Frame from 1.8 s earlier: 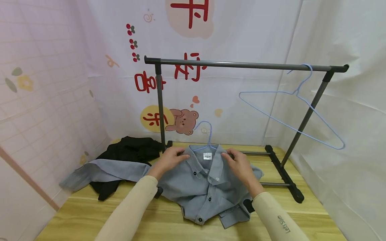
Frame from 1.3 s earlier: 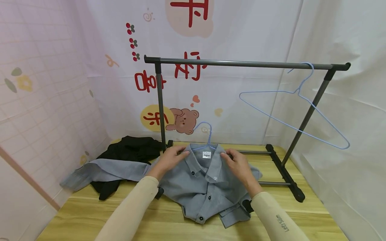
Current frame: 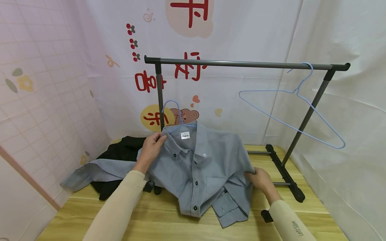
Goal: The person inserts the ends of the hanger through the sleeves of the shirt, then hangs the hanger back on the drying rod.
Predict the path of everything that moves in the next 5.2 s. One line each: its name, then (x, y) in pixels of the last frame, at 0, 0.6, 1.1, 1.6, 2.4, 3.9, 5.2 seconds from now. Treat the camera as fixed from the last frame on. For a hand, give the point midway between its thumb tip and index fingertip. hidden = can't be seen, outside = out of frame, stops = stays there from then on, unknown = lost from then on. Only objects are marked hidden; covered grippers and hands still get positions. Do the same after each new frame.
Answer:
gray button-up shirt: (198, 173) (199, 171) (199, 174) (199, 175) (200, 180) (205, 171) (210, 173)
light blue wire hanger: (182, 123) (176, 121) (181, 123) (181, 125) (193, 135) (234, 129) (246, 137)
left hand: (165, 139) (162, 138) (165, 139) (166, 141) (171, 147) (155, 153) (106, 162)
right hand: (248, 172) (260, 147) (227, 196) (226, 197) (225, 154) (248, 147) (257, 157)

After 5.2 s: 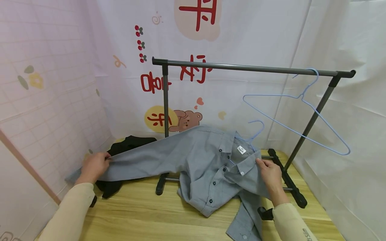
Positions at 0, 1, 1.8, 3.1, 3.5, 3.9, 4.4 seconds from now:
gray button-up shirt: (212, 175) (217, 173) (218, 173) (219, 171) (211, 166) (219, 170) (219, 170)
light blue wire hanger: (249, 141) (262, 145) (264, 147) (273, 149) (278, 151) (275, 149) (275, 148)
left hand: (109, 161) (128, 145) (187, 175) (155, 173) (138, 148) (165, 173) (178, 197)
right hand: (260, 160) (268, 166) (269, 167) (277, 170) stops

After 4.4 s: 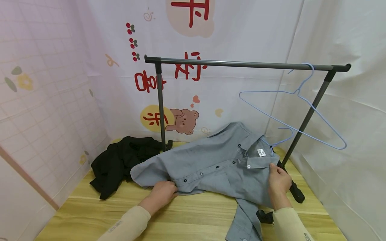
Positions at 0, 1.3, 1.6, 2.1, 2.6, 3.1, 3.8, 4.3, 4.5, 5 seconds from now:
gray button-up shirt: (216, 168) (212, 170) (210, 167) (206, 159) (212, 170) (211, 171) (210, 166) (213, 172) stops
light blue wire hanger: (272, 145) (277, 146) (279, 145) (281, 144) (283, 146) (282, 146) (284, 146) (285, 146) (283, 146) (287, 146)
left hand: (175, 197) (157, 189) (149, 171) (127, 139) (134, 169) (136, 209) (118, 149) (128, 191) (132, 180) (141, 160)
right hand: (275, 166) (278, 167) (279, 167) (279, 165) (281, 167) (280, 168) (282, 168) (283, 167) (282, 167) (287, 168)

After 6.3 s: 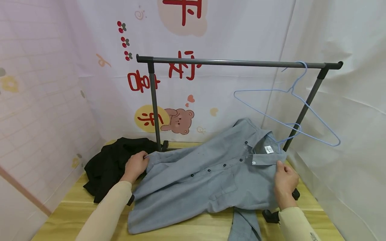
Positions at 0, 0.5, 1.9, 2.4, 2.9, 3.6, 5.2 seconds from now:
light blue wire hanger: (279, 142) (277, 141) (281, 141) (281, 140) (271, 139) (262, 144) (270, 126)
left hand: (147, 159) (166, 141) (132, 138) (124, 144) (164, 203) (165, 225) (143, 184)
right hand: (281, 166) (279, 164) (282, 165) (281, 164) (274, 162) (264, 167) (274, 150)

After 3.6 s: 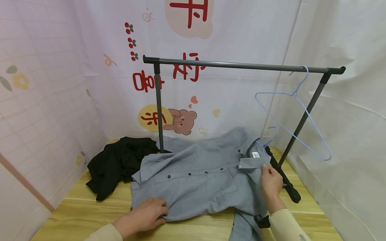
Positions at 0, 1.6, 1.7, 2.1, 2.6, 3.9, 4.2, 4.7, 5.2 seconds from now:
light blue wire hanger: (264, 147) (272, 128) (271, 128) (269, 128) (268, 129) (271, 131) stops
left hand: (165, 224) (145, 182) (140, 181) (146, 179) unknown
right hand: (266, 169) (275, 153) (274, 153) (273, 153) (271, 153) (274, 154) stops

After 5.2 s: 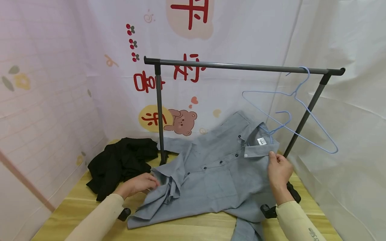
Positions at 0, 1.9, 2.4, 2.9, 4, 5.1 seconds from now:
left hand: (158, 185) (128, 147) (160, 184) (136, 170) (136, 153) (162, 122)

